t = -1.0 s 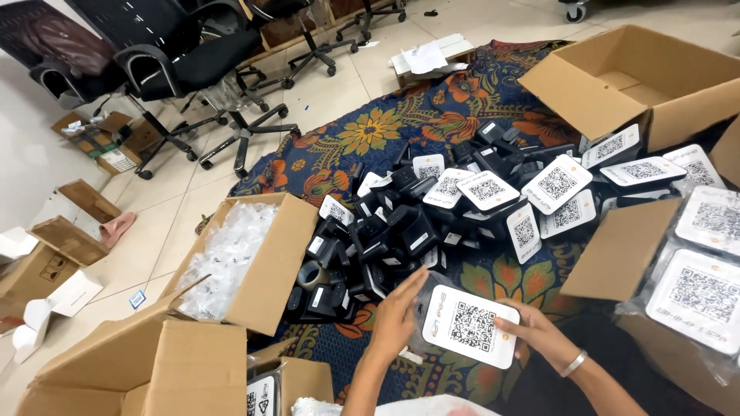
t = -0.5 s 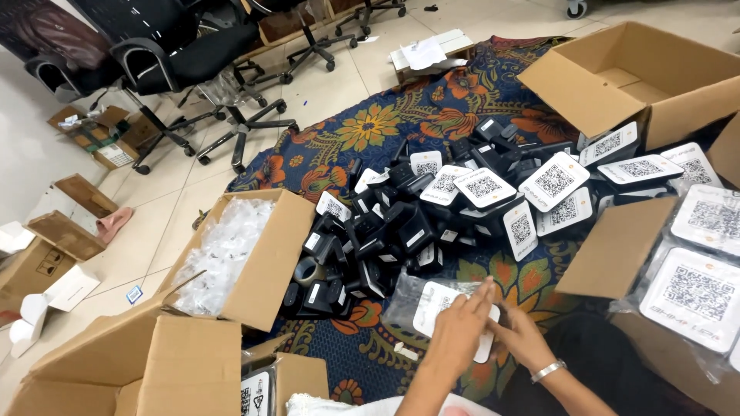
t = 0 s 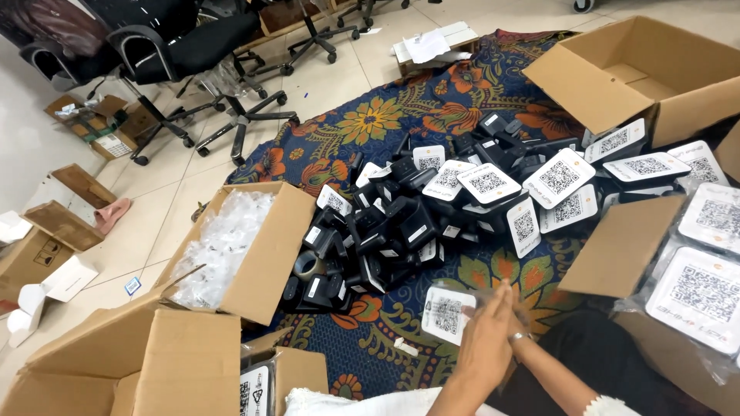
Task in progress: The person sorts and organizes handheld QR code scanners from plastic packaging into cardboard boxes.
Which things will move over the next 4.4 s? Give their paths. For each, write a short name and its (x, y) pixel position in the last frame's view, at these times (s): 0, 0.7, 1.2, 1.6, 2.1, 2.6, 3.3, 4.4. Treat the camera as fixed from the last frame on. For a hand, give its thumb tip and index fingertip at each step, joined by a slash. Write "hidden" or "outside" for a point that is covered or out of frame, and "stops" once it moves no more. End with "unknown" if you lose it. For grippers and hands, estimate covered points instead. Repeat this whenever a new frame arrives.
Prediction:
black QR scanner with white face: (449, 315) (438, 336) (438, 336) (438, 336) (443, 344) (443, 344) (500, 294) outside
clear plastic bag: (460, 312) (436, 320) (436, 309) (437, 323) (443, 336) (444, 342) (496, 297) outside
left hand: (499, 335)/(513, 289) (406, 298)/(427, 286) (390, 301)/(374, 267) (413, 297)/(423, 296) (425, 313)/(423, 303) (445, 333)/(438, 316) (457, 272)/(463, 279) outside
right hand: (467, 310)/(471, 299) (469, 320)/(439, 300) (472, 275)/(486, 244) (458, 305)/(450, 300) (432, 311)/(428, 292) (447, 318)/(447, 315) (503, 352)/(510, 285) outside

